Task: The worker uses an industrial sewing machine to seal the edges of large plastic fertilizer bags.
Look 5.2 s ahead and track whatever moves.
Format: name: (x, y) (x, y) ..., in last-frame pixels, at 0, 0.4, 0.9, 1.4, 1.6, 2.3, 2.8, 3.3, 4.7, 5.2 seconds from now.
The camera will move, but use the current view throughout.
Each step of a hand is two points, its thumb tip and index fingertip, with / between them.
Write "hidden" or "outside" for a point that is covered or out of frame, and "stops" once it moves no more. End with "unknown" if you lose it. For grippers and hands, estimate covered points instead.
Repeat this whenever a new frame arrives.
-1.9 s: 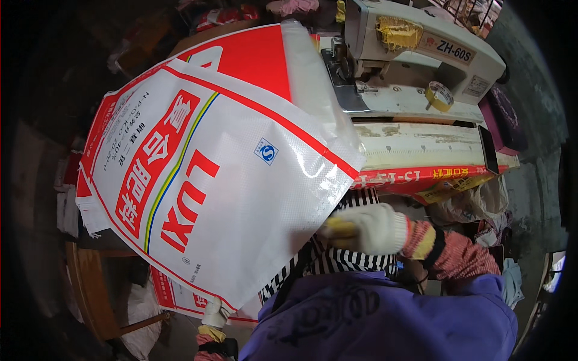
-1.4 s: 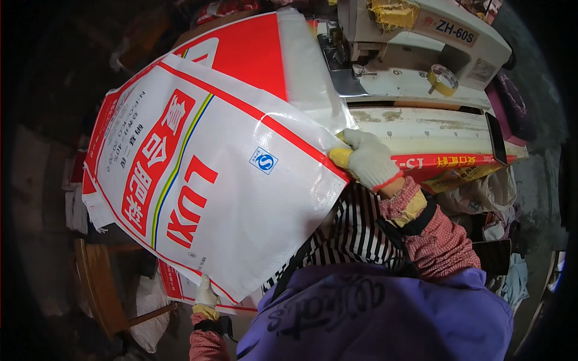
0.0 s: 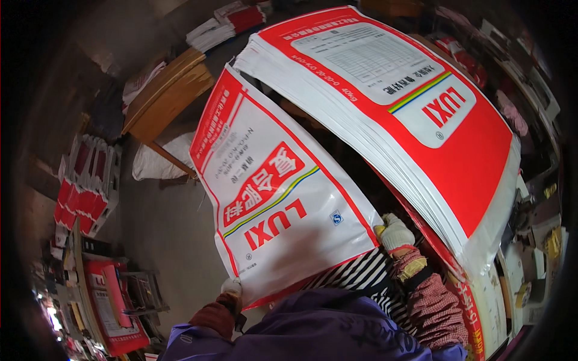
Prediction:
red and white LUXI fertilizer bag: (274, 197) (275, 201) (270, 197) (327, 289) stops
red and white LUXI fertilizer bag: (402, 95) (402, 95) (402, 95) (402, 95) (402, 95) (402, 97) (395, 102) (392, 105) (381, 90) (365, 122)
left hand: (238, 276)/(233, 279) (257, 270)/(255, 265) (250, 262)/(245, 258) (275, 180)/(274, 170) (422, 213)/(431, 199) (436, 245)/(448, 237) (397, 260)/(407, 252) (437, 264)/(443, 228) (443, 205)/(439, 196) (296, 301)/(313, 302)
right hand: (376, 227)/(384, 218) (405, 251)/(409, 245) (401, 278)/(403, 271) (418, 291)/(416, 278) (457, 281)/(458, 270) (461, 245)/(460, 248) (432, 271)/(423, 270) (464, 262)/(456, 258) (367, 258)/(368, 248) (514, 181)/(502, 164)

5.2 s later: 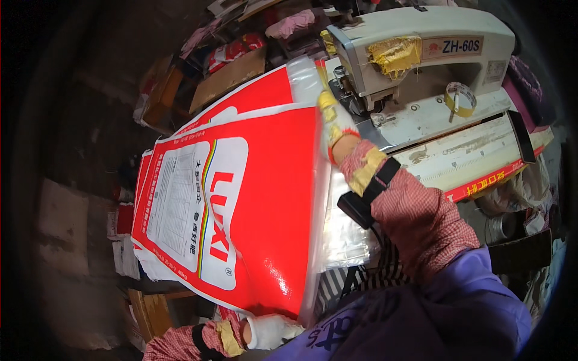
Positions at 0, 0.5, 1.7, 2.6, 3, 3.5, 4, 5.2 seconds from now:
red and white LUXI fertilizer bag: (226, 208) (242, 240) (247, 225) (270, 248) (297, 234) (297, 240) (290, 203) (278, 117)
left hand: (294, 345)/(310, 335) (308, 126)/(310, 115) (246, 8)/(231, 16) (299, 66)/(295, 64) (326, 103)/(331, 100) (324, 120)/(324, 117) (320, 64)/(306, 59) (410, 185)/(384, 199)
right hand: (329, 93)/(310, 102) (264, 199)/(266, 183) (396, 175)/(405, 152) (348, 225)/(336, 209) (423, 238)/(420, 228) (419, 254)/(420, 236) (380, 176)/(376, 166) (362, 149)/(360, 151)

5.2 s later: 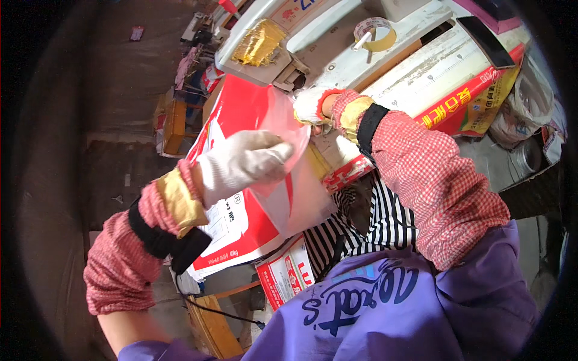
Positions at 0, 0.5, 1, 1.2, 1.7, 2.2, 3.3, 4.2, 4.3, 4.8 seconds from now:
red and white LUXI fertilizer bag: (239, 122) (238, 164) (219, 139) (210, 155) (234, 125) (233, 158) (231, 162) (192, 130) (189, 134) (172, 174)
left hand: (289, 146)/(287, 163) (312, 258)/(314, 254) (247, 222)/(250, 215) (226, 256)/(237, 242) (292, 209)/(283, 199) (286, 245)/(275, 232) (262, 143)/(277, 135) (262, 109)/(263, 110) (256, 130)/(257, 132) (179, 236)/(164, 228)
right hand: (306, 123)/(310, 124) (308, 148)/(311, 142) (299, 127)/(303, 114) (307, 122)/(312, 115) (300, 128)/(303, 126) (300, 117)/(304, 121) (300, 142)/(308, 144) (288, 134)/(286, 116) (287, 138)/(283, 115) (219, 201)/(241, 196)

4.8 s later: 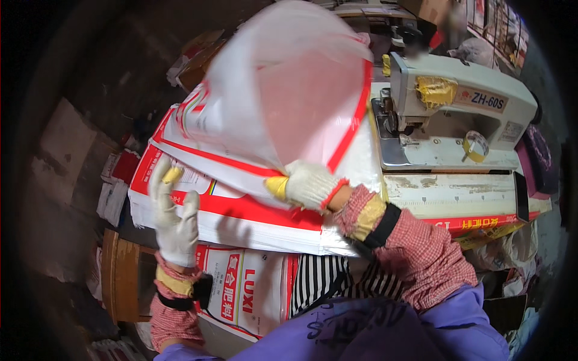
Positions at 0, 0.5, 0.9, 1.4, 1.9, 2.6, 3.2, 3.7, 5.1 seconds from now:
red and white LUXI fertilizer bag: (244, 113) (236, 158) (199, 266) (230, 301) (241, 291) (241, 295) (231, 282) stops
red and white LUXI fertilizer bag: (221, 197) (221, 197) (221, 197) (221, 197) (221, 197) (221, 197) (252, 173) (255, 167) (266, 185)
left hand: (187, 193)/(175, 169) (217, 242)/(228, 238) (253, 345)/(256, 344) (269, 359)/(274, 360) (274, 347)/(272, 348) (257, 336)/(248, 336) (338, 219)/(331, 208) (334, 227)/(329, 220) (298, 276)/(293, 270)
right hand: (267, 185)/(287, 193) (312, 216)/(308, 211) (304, 252)/(305, 232) (301, 248)/(301, 251) (306, 254)/(300, 258) (327, 303)/(321, 297) (376, 198)/(371, 199) (338, 192)/(348, 202) (342, 141)/(315, 141)

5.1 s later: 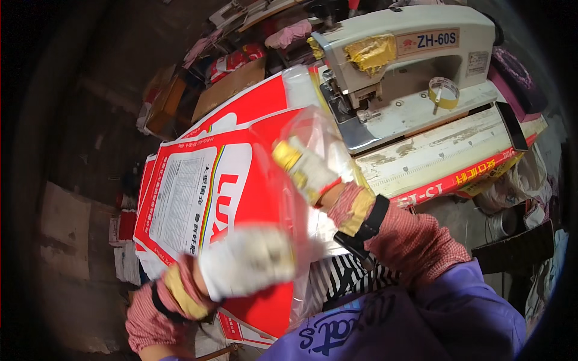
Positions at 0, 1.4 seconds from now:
red and white LUXI fertilizer bag: (230, 199) (240, 218)
left hand: (285, 274)/(279, 269) (218, 19)/(208, 26)
right hand: (294, 131)/(271, 141) (338, 204)/(325, 200)

